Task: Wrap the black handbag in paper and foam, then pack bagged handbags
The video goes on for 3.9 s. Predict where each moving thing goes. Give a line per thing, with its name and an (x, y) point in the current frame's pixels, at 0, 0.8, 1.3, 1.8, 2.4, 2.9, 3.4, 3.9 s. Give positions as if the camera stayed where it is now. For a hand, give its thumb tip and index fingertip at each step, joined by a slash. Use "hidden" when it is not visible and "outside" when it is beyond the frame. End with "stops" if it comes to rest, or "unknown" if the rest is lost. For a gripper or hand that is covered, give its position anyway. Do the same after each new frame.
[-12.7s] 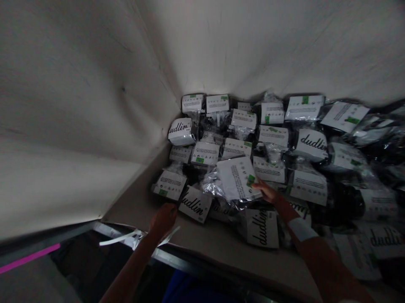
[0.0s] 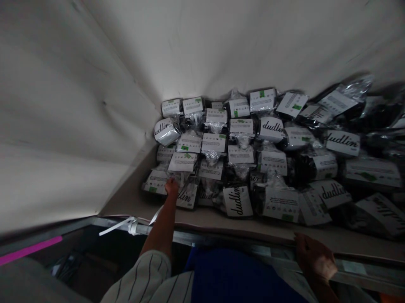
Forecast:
left hand: (178, 177)/(175, 177) (181, 175)/(179, 177) (183, 176)/(180, 177) (181, 176)/(180, 178) (175, 175)/(174, 173) (178, 173)/(172, 162) stops
right hand: (298, 235)/(299, 239) (299, 234)/(300, 238) (206, 197)/(200, 184) (179, 176)/(180, 177) (178, 173)/(181, 173) (178, 171)/(182, 170) (183, 178)/(180, 173) (185, 188)/(179, 181)

